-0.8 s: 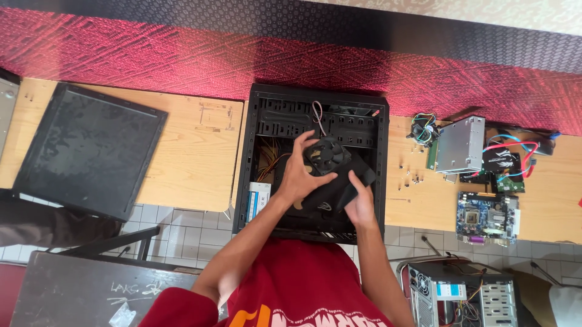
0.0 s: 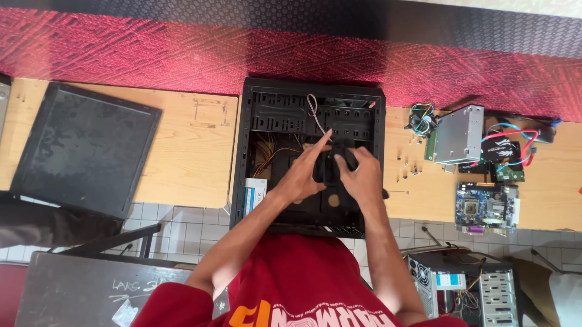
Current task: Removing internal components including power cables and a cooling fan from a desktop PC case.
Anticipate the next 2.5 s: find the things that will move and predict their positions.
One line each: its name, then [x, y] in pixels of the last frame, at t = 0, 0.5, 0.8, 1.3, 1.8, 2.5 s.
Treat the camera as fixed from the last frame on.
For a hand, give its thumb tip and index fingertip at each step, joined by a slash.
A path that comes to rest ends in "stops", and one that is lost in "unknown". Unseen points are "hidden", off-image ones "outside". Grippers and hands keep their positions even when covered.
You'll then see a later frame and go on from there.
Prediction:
black cooling fan: [325, 165] [324, 160] [324, 166] [297, 150] [297, 161] [306, 177]
black cloth pad with white logo: [347, 166] [338, 170] [340, 165] [435, 185] [396, 168] [388, 171]
left hand: [323, 185]/[329, 132] [325, 181]/[320, 125] [334, 189]/[327, 126] [287, 142]/[298, 150] [285, 151]/[302, 166] [288, 163]/[308, 173]
right hand: [337, 157]/[340, 155] [325, 171]/[329, 165] [327, 165]/[336, 160] [450, 157]/[467, 166] [391, 161]/[407, 157] [303, 187]/[299, 164]

